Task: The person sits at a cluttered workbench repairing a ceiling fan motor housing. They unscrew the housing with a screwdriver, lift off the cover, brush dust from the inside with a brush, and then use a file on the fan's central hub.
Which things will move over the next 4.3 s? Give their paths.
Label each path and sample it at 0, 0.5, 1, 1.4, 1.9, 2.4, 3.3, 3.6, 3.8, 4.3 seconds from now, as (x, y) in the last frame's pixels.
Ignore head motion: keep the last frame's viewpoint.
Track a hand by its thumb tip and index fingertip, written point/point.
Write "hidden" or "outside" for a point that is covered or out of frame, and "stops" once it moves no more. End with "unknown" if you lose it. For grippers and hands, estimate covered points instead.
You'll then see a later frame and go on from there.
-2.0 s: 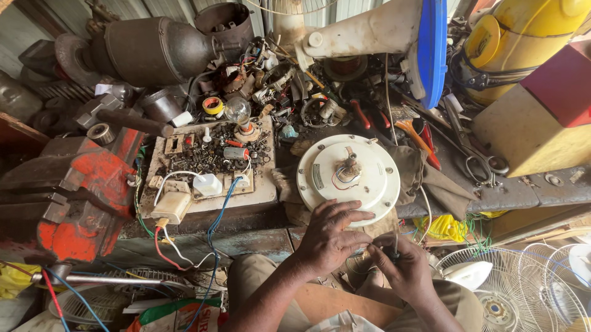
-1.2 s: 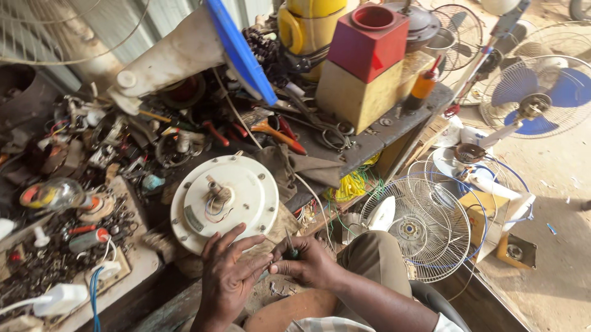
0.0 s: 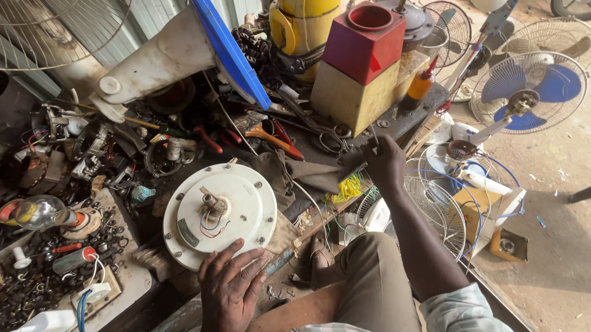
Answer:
green-handled screwdriver: (375, 144) (379, 131) (377, 125) (415, 187) (394, 229) (355, 240) (326, 275) (328, 275) (332, 270) (321, 269)
left hand: (264, 275)/(264, 257) (260, 270)/(263, 256) (259, 266)/(261, 258) (261, 275)/(260, 259) (220, 278)/(193, 243) (245, 265)/(215, 256) (230, 276)/(219, 265) (265, 251)/(247, 237) (274, 241)/(260, 226) (257, 254)/(246, 244)
right hand: (363, 144)/(371, 139) (369, 133)/(372, 127) (368, 131)/(372, 131) (406, 184)/(411, 183) (386, 230)/(386, 216) (351, 249)/(346, 233) (330, 285)/(321, 269) (330, 284)/(322, 267) (335, 280)/(327, 261) (328, 281)/(322, 262)

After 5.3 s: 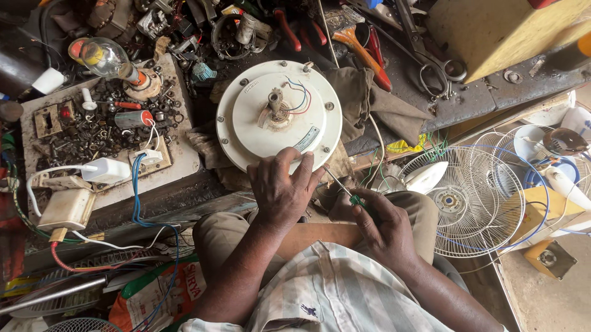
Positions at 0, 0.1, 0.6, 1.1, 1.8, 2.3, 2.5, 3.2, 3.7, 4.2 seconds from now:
green-handled screwdriver: (354, 198) (353, 198) (352, 192) (351, 196) (355, 196) (359, 195) (356, 191) (359, 196) (389, 199) hidden
left hand: (323, 170)/(310, 155) (323, 169)/(310, 154) (323, 168)/(311, 156) (322, 170)/(310, 157) (297, 152)/(245, 105) (303, 133)/(272, 82) (305, 133)/(277, 80) (305, 135)/(276, 84) (301, 131)/(271, 82) (301, 119)/(274, 79)
right hand: (357, 210)/(355, 191) (356, 208)/(355, 191) (357, 200)/(356, 195) (351, 204)/(357, 188) (362, 206)/(351, 189) (358, 204)/(350, 187) (355, 205)/(349, 187) (364, 212)/(353, 189) (381, 206)/(380, 178) (416, 77)/(417, 58)

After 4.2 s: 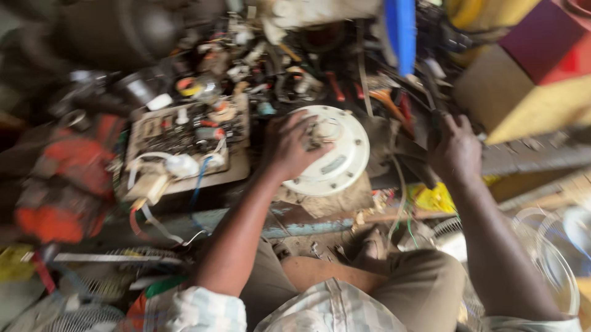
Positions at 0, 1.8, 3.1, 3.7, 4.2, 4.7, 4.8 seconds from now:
white round ceiling fan motor housing: (324, 149) (318, 140) (313, 149) (311, 150) (315, 147) (316, 152) (318, 152)
left hand: (332, 149)/(315, 117) (320, 152)/(302, 108) (341, 195)/(340, 175) (341, 195)/(338, 177) (304, 157)/(285, 116) (320, 119)/(311, 104) (322, 119)/(312, 103)

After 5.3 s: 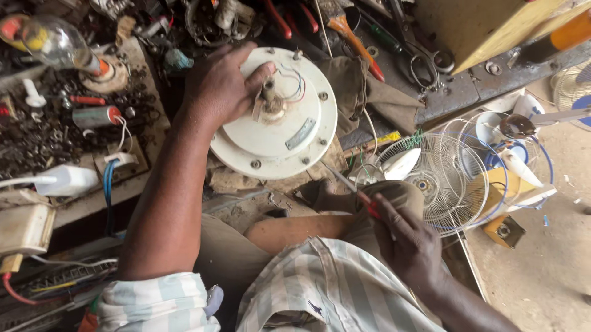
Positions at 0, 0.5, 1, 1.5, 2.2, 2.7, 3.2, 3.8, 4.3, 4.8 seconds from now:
white round ceiling fan motor housing: (273, 113) (278, 104) (278, 98) (278, 92) (276, 108) (265, 109) (261, 108) (264, 109) stops
red-handled screwdriver: (367, 201) (369, 200) (382, 180) (386, 158) (371, 182) (365, 189) (364, 183) (362, 189) (364, 190) (372, 187)
left hand: (272, 66)/(247, 44) (266, 62)/(254, 42) (246, 69)/(241, 48) (252, 61)/(243, 44) (278, 65)/(254, 52) (266, 72)/(250, 45) (263, 69)/(247, 46) (259, 69)/(247, 48) (343, 211)/(348, 202) (353, 170)/(357, 174)
right hand: (375, 219)/(377, 195) (376, 219)/(376, 199) (380, 192)/(383, 173) (391, 173)/(396, 155) (387, 191)/(384, 185) (373, 203)/(377, 191) (376, 200)/(377, 186) (363, 201)/(376, 188) (369, 203)/(374, 193) (378, 204)/(388, 187)

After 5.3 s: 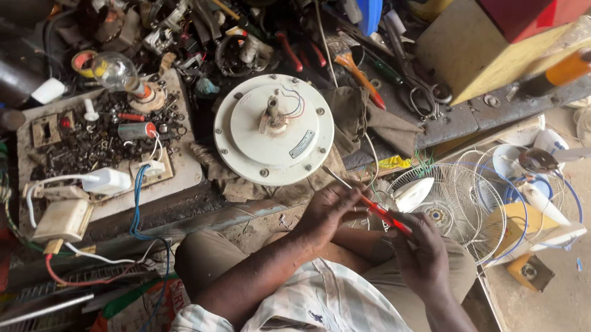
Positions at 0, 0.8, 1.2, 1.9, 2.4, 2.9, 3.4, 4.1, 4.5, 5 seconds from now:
red-handled screwdriver: (373, 207) (372, 209) (369, 208) (374, 208) (374, 207) (364, 219) (336, 229) (325, 234) stops
left hand: (354, 192)/(362, 191) (363, 197)/(363, 197) (356, 199)/(361, 188) (363, 195)/(364, 197) (363, 197)/(368, 194) (352, 200)/(356, 196) (333, 217)/(336, 218) (322, 223)/(325, 219) (319, 224)/(323, 223) (319, 225)/(322, 223)
right hand: (393, 233)/(393, 215) (385, 232)/(390, 217) (392, 227)/(389, 216) (388, 229)/(392, 216) (390, 226)/(391, 214) (347, 173)/(347, 166) (327, 174)/(327, 168) (337, 163)/(326, 174) (326, 171)/(328, 170) (337, 163)/(326, 171)

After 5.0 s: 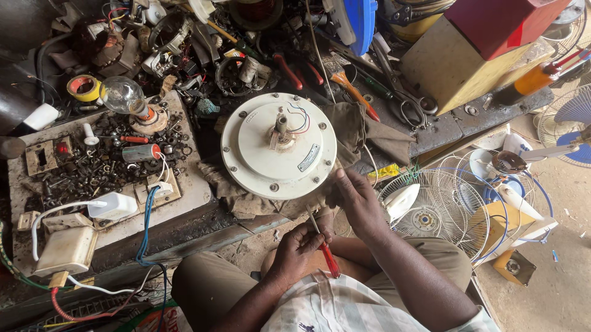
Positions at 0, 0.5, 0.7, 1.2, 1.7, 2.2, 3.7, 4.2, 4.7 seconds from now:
red-handled screwdriver: (325, 247) (322, 247) (322, 247) (315, 245) (310, 248) (337, 245) (366, 228) (356, 242) (354, 242)
left hand: (321, 237)/(324, 234) (319, 238)/(322, 234) (319, 237)/(322, 233) (310, 237)/(315, 231) (309, 242)/(313, 235) (336, 243)/(342, 240) (288, 203)/(259, 176) (314, 204)/(316, 187) (316, 202)/(316, 181)
right hand: (339, 174)/(328, 183) (326, 185)/(329, 179) (330, 187)/(333, 179) (375, 177)/(375, 170) (446, 120)/(450, 113) (393, 223)/(390, 210) (377, 248)/(369, 238) (376, 266)/(371, 253) (373, 271)/(375, 257)

